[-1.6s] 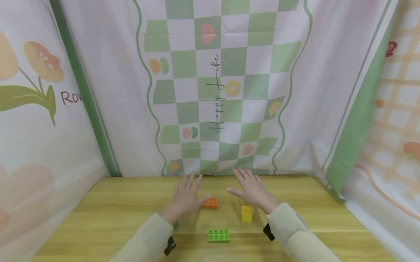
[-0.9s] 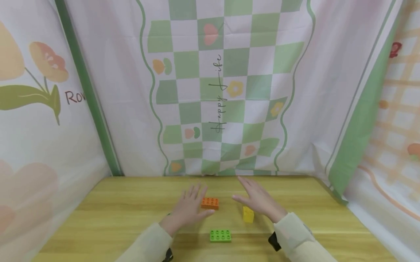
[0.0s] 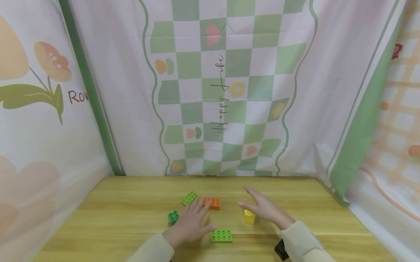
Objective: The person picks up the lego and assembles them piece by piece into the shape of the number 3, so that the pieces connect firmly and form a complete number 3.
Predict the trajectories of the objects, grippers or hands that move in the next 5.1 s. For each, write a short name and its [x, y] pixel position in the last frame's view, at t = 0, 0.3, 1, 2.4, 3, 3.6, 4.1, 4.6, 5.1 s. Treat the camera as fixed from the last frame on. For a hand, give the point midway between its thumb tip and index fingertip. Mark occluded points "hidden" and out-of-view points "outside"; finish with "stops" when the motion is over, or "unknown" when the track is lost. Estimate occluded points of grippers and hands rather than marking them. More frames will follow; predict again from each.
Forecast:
yellow square lego brick: [249, 217] [249, 217] [249, 217] [249, 214] [246, 214] [237, 216] [234, 219] [231, 224] [228, 229]
left hand: [222, 213] [222, 217] [222, 228] [224, 236] [224, 236] unknown
right hand: [250, 194] [252, 198] [255, 205] [258, 212] [256, 212] [246, 213] [243, 216] [239, 222] [236, 227]

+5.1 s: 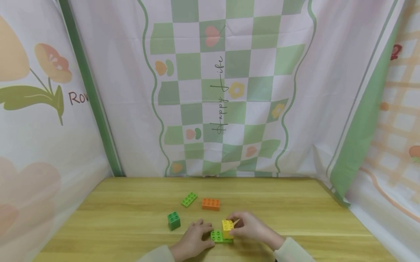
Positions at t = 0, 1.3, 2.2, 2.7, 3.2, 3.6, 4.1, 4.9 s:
right hand: [236, 228] [235, 232] [235, 232] [235, 232] [235, 232] [234, 230] [236, 223] [237, 204]

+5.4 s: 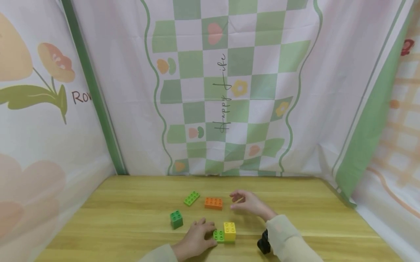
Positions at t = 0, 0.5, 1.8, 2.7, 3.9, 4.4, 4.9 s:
orange rectangular lego brick: [214, 203] [214, 203] [214, 203] [214, 203] [220, 193] [221, 194] [220, 197]
right hand: [239, 201] [236, 200] [228, 203] [228, 203] [235, 192] [236, 194] [236, 197]

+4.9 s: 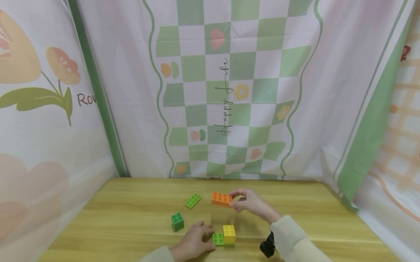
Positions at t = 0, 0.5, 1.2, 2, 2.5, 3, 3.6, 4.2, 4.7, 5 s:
orange rectangular lego brick: [222, 199] [223, 206] [225, 214] [225, 223] [224, 226] stops
right hand: [237, 200] [239, 206] [240, 215] [241, 223] [239, 225] stops

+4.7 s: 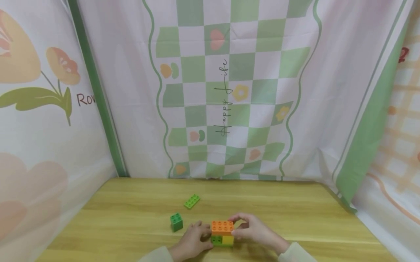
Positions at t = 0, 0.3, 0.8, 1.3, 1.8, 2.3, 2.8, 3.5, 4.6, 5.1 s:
dark green square lego brick: [177, 222] [177, 222] [177, 222] [177, 222] [177, 222] [177, 222] [176, 221] [177, 218] [186, 213] [190, 213]
left hand: [224, 240] [224, 239] [217, 225] [204, 209] [192, 208] [187, 215] [187, 220] [187, 216] [195, 211] [198, 210]

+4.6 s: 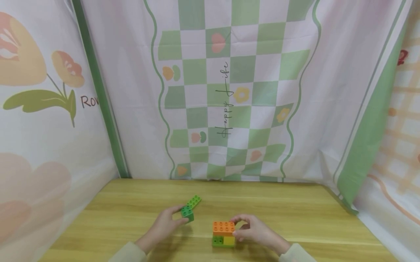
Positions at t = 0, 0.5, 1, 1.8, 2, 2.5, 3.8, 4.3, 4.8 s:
dark green square lego brick: [188, 214] [191, 213] [198, 211] [209, 210] [212, 210] [222, 213] [229, 219] stops
left hand: [196, 212] [200, 211] [208, 209] [219, 208] [222, 207] [231, 210] [239, 217] stops

